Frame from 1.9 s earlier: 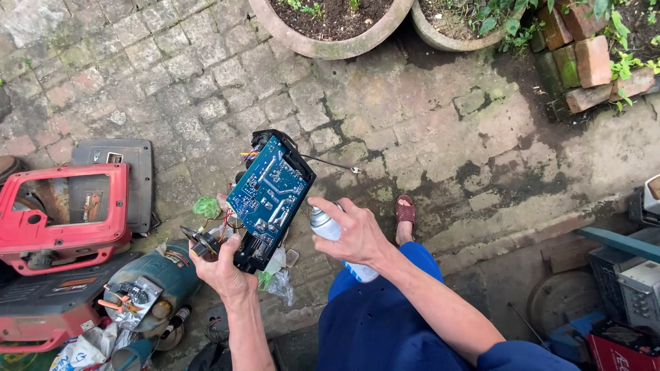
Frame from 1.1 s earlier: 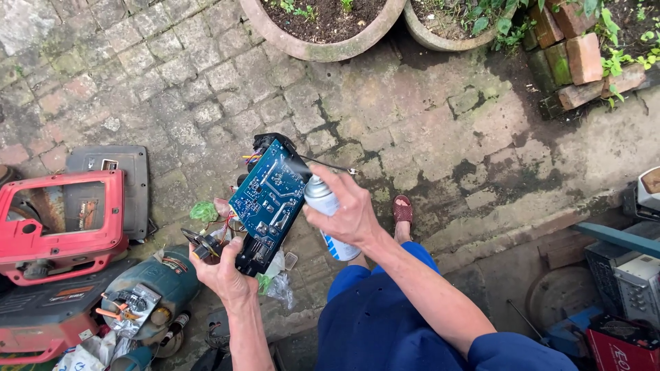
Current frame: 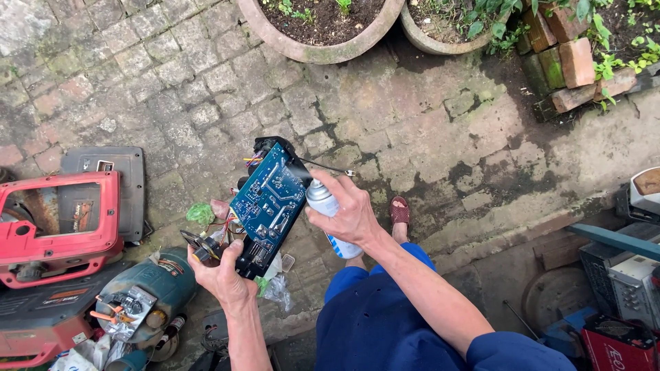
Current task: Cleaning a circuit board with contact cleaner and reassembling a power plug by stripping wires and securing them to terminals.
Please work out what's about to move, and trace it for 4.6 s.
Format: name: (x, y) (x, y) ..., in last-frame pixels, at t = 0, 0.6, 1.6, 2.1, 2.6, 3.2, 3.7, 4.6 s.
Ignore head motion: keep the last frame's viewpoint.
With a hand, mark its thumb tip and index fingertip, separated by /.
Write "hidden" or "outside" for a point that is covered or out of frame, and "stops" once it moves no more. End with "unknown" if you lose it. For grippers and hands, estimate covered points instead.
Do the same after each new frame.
black electronic unit with blue circuit board and cord: (264, 202) (265, 202) (311, 145) (320, 119) (315, 123) (316, 99) (296, 110) (277, 54)
white and blue contact cleaner spray can: (333, 220) (318, 236) (385, 113) (386, 140) (397, 95) (370, 113) (406, 96) (374, 24)
left hand: (236, 241)/(192, 238) (235, 244)/(197, 237) (304, 185)/(267, 196) (310, 157)/(267, 166) (304, 155)/(255, 173) (300, 124)/(273, 134) (278, 143)/(265, 157) (266, 79)/(226, 97)
right hand: (310, 207)/(315, 172) (292, 229)/(288, 194) (357, 103)/(353, 65) (357, 150)/(342, 106) (370, 86)/(368, 47) (338, 121)/(310, 78) (376, 108)/(353, 72) (343, 34)/(319, 4)

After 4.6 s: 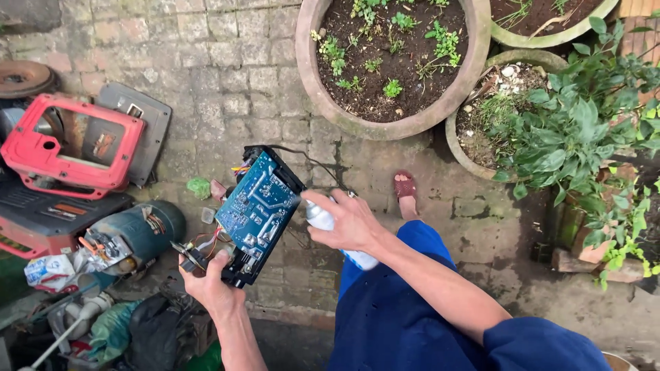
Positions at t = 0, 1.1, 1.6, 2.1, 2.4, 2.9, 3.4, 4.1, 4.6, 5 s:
black electronic unit with blue circuit board and cord: (255, 211) (245, 186) (242, 195) (240, 204) (241, 205) (225, 220) (218, 225) (225, 221) (228, 220) (231, 218)
white and blue contact cleaner spray can: (340, 235) (322, 245) (316, 249) (303, 251) (281, 257) (340, 217) (285, 276) (273, 263) (305, 254) (297, 258)
left hand: (224, 253)/(192, 242) (224, 215)/(198, 228) (229, 222)/(189, 235) (220, 229)/(185, 239) (211, 239)/(201, 244) (183, 256)/(195, 245) (183, 263)/(194, 253) (196, 266)/(203, 258) (193, 261)/(202, 254) (203, 260)/(209, 260)
right hand: (312, 228)/(303, 195) (296, 245)/(284, 212) (289, 248)/(277, 216) (278, 251)/(266, 213) (254, 260)/(237, 225) (322, 199)/(337, 151) (265, 288)/(248, 262) (252, 269)/(239, 238) (283, 254)/(273, 220) (276, 262)/(261, 233)

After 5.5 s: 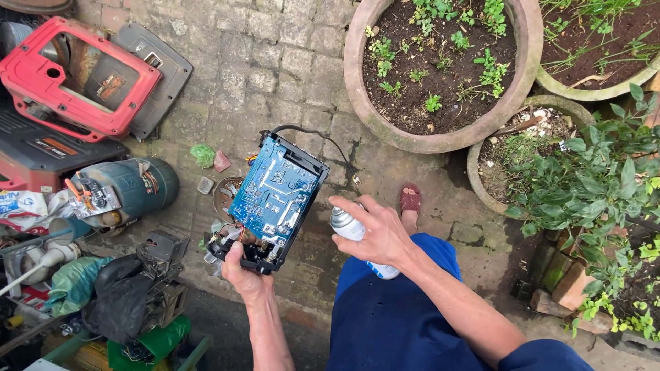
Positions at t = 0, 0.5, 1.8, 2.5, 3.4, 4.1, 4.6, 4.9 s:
black electronic unit with blue circuit board and cord: (274, 199) (278, 201) (272, 203) (281, 201) (266, 270) (236, 344) outside outside
white and blue contact cleaner spray can: (364, 242) (348, 215) (382, 224) (387, 208) (425, 233) (347, 275) (254, 335) outside
left hand: (234, 243)/(238, 237) (240, 242)/(235, 238) (235, 244)/(233, 240) (255, 241)/(230, 234) (240, 336)/(241, 314) outside outside outside
right hand: (336, 237)/(333, 202) (323, 216)/(330, 178) (352, 214)/(363, 172) (364, 197)/(376, 157) (400, 224)/(402, 186) (326, 270)/(330, 226) (239, 339)/(222, 318) outside

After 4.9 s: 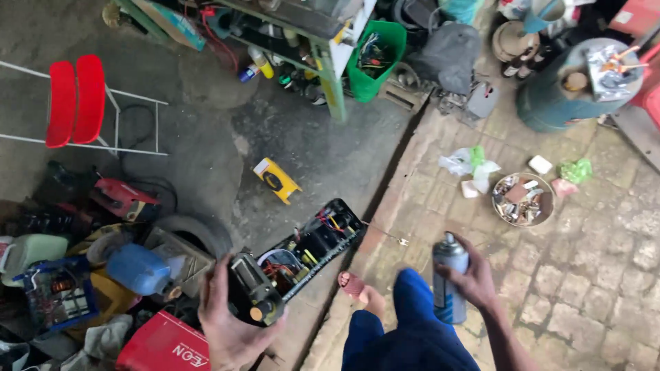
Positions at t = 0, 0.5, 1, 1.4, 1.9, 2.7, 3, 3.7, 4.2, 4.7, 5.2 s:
black electronic unit with blue circuit board and cord: (297, 258) (164, 121) (121, 23) outside outside outside outside outside outside outside hidden
white and blue contact cleaner spray can: (450, 280) (321, 155) (232, 59) (174, 42) (154, 50) outside outside (137, 23) (125, 67) (130, 73) (246, 71)
blue spray can cap: hidden outside outside outside outside outside outside outside (124, 44) (136, 66) (245, 56)
left hand: (283, 307)/(228, 257) (112, 128)/(45, 68) outside outside outside outside outside outside (121, 42)/(126, 42) (127, 70)/(140, 70) (243, 64)/(245, 52)
right hand: (439, 268)/(450, 235) (309, 141)/(323, 120) (225, 46)/(247, 31) (168, 31)/(203, 21) (156, 39)/(189, 47) outside outside (124, 19)/(144, 21) (115, 55)/(131, 55) (120, 69)/(139, 67) (174, 96)/(188, 109)

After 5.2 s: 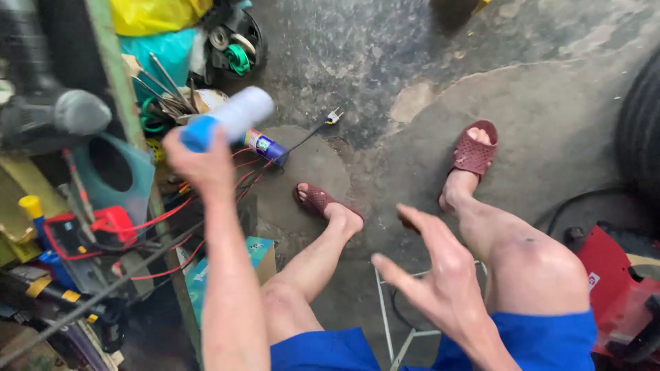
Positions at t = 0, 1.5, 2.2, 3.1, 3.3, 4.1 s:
white and blue contact cleaner spray can: (234, 116) (348, 156) (358, 145) (357, 146) (354, 145) (322, 164)
blue spray can cap: (201, 134) (341, 150) (353, 139) (354, 141) (352, 145) (322, 174)
small dark blue aerosol can: (266, 147) (266, 147) (174, 151) (144, 109) stops
yellow aerosol can with clear cap: (221, 121) (221, 121) (221, 121) (221, 121) (215, 126) (146, 146)
left hand: (218, 129)/(185, 129) (269, 149)/(249, 160) (188, 163)/(171, 176) (251, 125)/(237, 136) (233, 111)/(233, 124) (201, 140)/(190, 138)
right hand: (377, 261)/(402, 210) (334, 158)/(322, 123) (331, 142)/(333, 114) (338, 147)/(331, 115) (333, 150)/(328, 119) (302, 169)/(290, 145)

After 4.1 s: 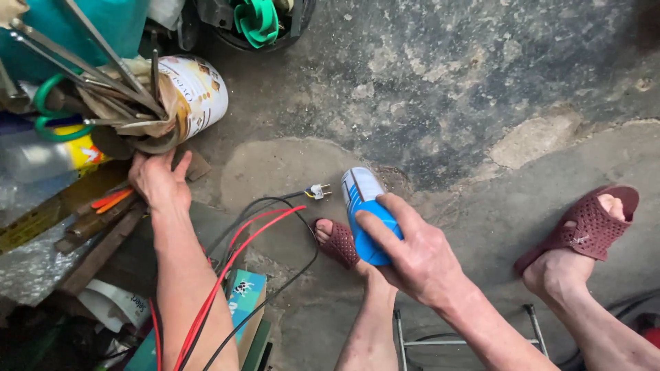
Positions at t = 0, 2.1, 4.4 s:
white and blue contact cleaner spray can: (367, 204) (141, 154) hidden
blue spray can cap: (377, 233) (100, 170) hidden
left hand: (167, 144)/(147, 136) (275, 204)/(279, 203) outside
right hand: (368, 251)/(358, 216) (375, 236)/(376, 211) unknown

